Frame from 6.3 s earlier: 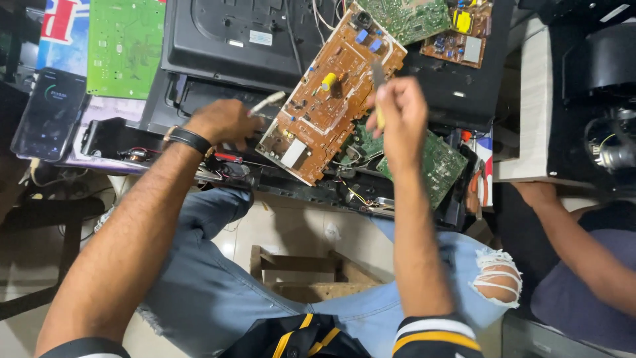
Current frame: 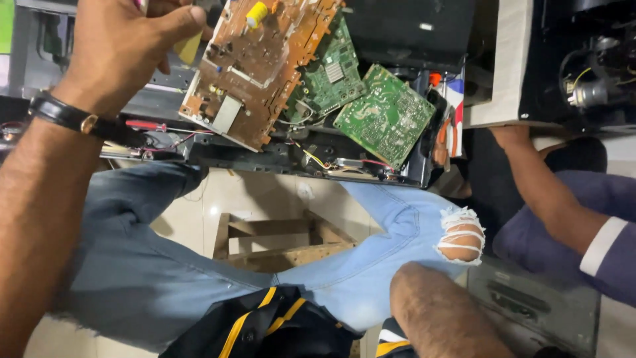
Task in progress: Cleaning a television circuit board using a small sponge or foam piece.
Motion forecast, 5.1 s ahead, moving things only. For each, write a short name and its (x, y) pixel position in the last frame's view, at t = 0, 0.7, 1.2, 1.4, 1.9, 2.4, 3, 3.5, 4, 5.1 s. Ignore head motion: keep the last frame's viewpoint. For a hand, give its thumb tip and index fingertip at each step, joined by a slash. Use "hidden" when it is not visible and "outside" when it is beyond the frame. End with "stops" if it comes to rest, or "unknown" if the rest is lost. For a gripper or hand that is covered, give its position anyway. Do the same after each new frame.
white toothbrush: (142, 5) outside outside outside (224, 9) outside (202, 28) (203, 27) (207, 29) (211, 35)
yellow-handled scraper blade: (191, 42) (191, 34) (200, 41) (207, 44) (264, 66) (304, 95) (279, 82) (278, 79) hidden hidden
long brown circuit board: (256, 55) (256, 55) (256, 55) (256, 55) (256, 55) (256, 55) (254, 30) stops
left hand: (207, 14)/(188, 27) (193, 12)/(184, 2) (210, 23)/(202, 21) (220, 27)/(213, 29) (266, 66)/(260, 64) (206, 42)/(199, 44) (212, 68)/(191, 73) (212, 66)/(189, 76) (215, 68)/(190, 76) (215, 68)/(193, 71)
right hand: (592, 318)/(613, 315) (488, 196)/(505, 183) unknown

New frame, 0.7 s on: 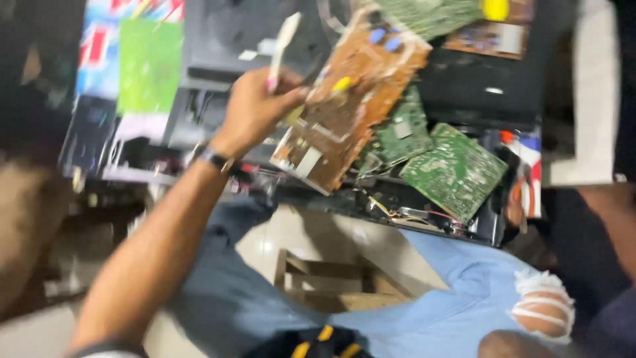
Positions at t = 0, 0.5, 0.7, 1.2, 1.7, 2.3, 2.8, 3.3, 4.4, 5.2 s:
white toothbrush: (279, 52) (290, 62) (295, 68) (328, 93) (296, 80) (299, 100) (300, 100) (302, 101) stops
yellow-handled scraper blade: (296, 107) (303, 113) (308, 115) (351, 134) (376, 156) (354, 144) (353, 140) hidden hidden hidden
left hand: (301, 93)/(296, 86) (313, 101)/(307, 99) (320, 104)/(315, 105) (352, 134)/(347, 132) (304, 112)/(297, 113) (301, 129)/(284, 132) (302, 128)/(283, 134) (303, 129)/(282, 134) stops

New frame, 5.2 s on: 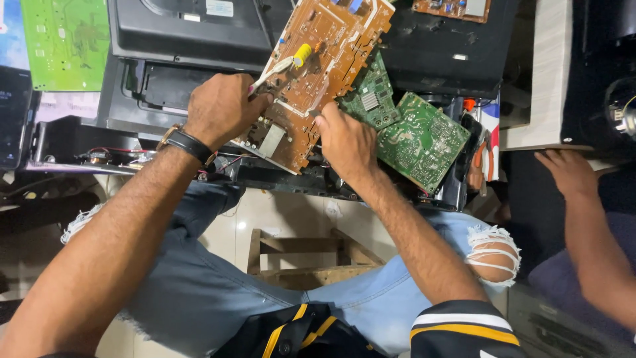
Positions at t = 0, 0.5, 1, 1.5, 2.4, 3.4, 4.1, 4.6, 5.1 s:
white toothbrush: (266, 75) (266, 75) (267, 75) (268, 78) (267, 78) (268, 79) (277, 75) (281, 81) (285, 87)
yellow-handled scraper blade: hidden hidden hidden hidden hidden hidden (339, 112) (327, 129) (352, 111)
long brown circuit board: (310, 76) (309, 75) (310, 76) (310, 76) (308, 77) (310, 76) (334, 80) (331, 77) (328, 74)
right hand: (320, 116)/(325, 121) (321, 116)/(326, 120) (325, 115)/(333, 117) (321, 119)/(330, 119) (323, 117)/(332, 119) (322, 118)/(331, 121) (343, 119)/(337, 107) (337, 137)/(330, 110) (341, 109)/(347, 100)

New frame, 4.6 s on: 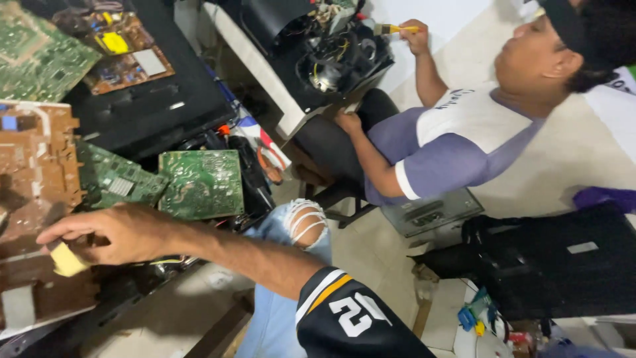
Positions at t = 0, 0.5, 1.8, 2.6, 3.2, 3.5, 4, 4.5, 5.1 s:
yellow-handled scraper blade: (63, 255) (71, 223) (59, 217) (61, 208) (58, 205) (54, 207) (51, 217) (59, 215) (58, 215)
right hand: (85, 251)/(45, 238) (52, 230)/(57, 217) (44, 230)/(43, 230) (47, 227)/(46, 226) (43, 222)/(51, 227) (41, 230)/(53, 238) (41, 234)/(46, 238) (46, 229)/(47, 230) (51, 227)/(48, 228)

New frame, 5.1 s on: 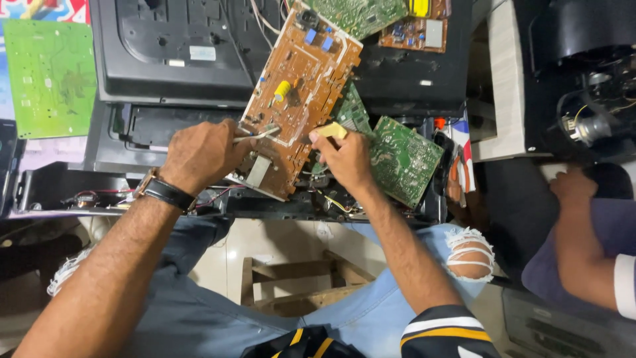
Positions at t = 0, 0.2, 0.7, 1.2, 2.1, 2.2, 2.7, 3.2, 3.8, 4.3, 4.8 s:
white toothbrush: (255, 136) (256, 135) (255, 134) (282, 121) (281, 122) (268, 135) (252, 120) (254, 118) (254, 120) stops
yellow-handled scraper blade: (327, 131) (327, 130) (331, 133) (374, 116) (361, 124) (352, 126) (332, 127) (327, 128) (332, 123) (328, 128) (327, 130)
left hand: (256, 139)/(232, 144) (256, 139)/(230, 143) (252, 137)/(229, 148) (273, 134)/(261, 135) (265, 136)/(252, 141) (257, 144)/(243, 150) (247, 142)/(233, 142) stops
right hand: (318, 137)/(316, 136) (318, 135)/(316, 136) (316, 143)/(317, 141) (357, 119)/(355, 121) (348, 131)/(346, 130) (341, 133)/(340, 130) (317, 134)/(316, 131) (314, 136)/(312, 133) (317, 134)/(315, 129) (312, 138)/(311, 135) (318, 136)/(316, 133)

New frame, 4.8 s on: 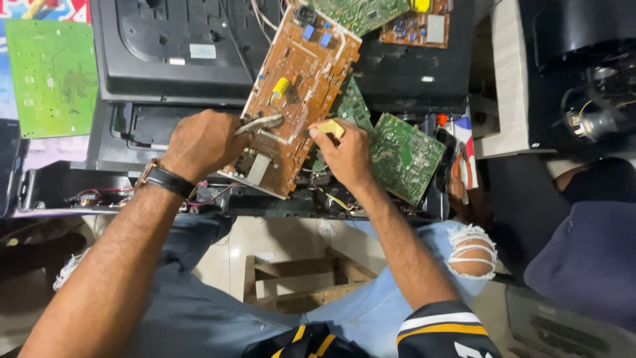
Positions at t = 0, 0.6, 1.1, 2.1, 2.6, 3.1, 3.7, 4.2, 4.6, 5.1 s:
white toothbrush: (255, 122) (257, 120) (259, 122) (260, 123) (260, 127) (259, 126) (256, 127) (270, 117) (276, 137) (262, 130)
yellow-handled scraper blade: (326, 127) (325, 124) (325, 127) (327, 126) (324, 130) (327, 125) (311, 141) (377, 120) (361, 132) (327, 138)
left hand: (247, 141)/(234, 145) (249, 140)/(231, 144) (251, 137)/(233, 143) (250, 138)/(232, 145) (251, 145)/(232, 145) (251, 141)/(232, 141) (251, 143)/(232, 142) (257, 132)/(251, 131) (260, 138)/(256, 141) (250, 135)/(250, 127)
right hand: (317, 134)/(315, 130) (313, 136)/(312, 133) (315, 133)/(315, 130) (317, 136)/(315, 132) (315, 137)/(314, 132) (312, 135)/(311, 131) (300, 146)/(298, 143) (358, 122)/(355, 112) (342, 132)/(347, 116) (329, 135)/(321, 122)

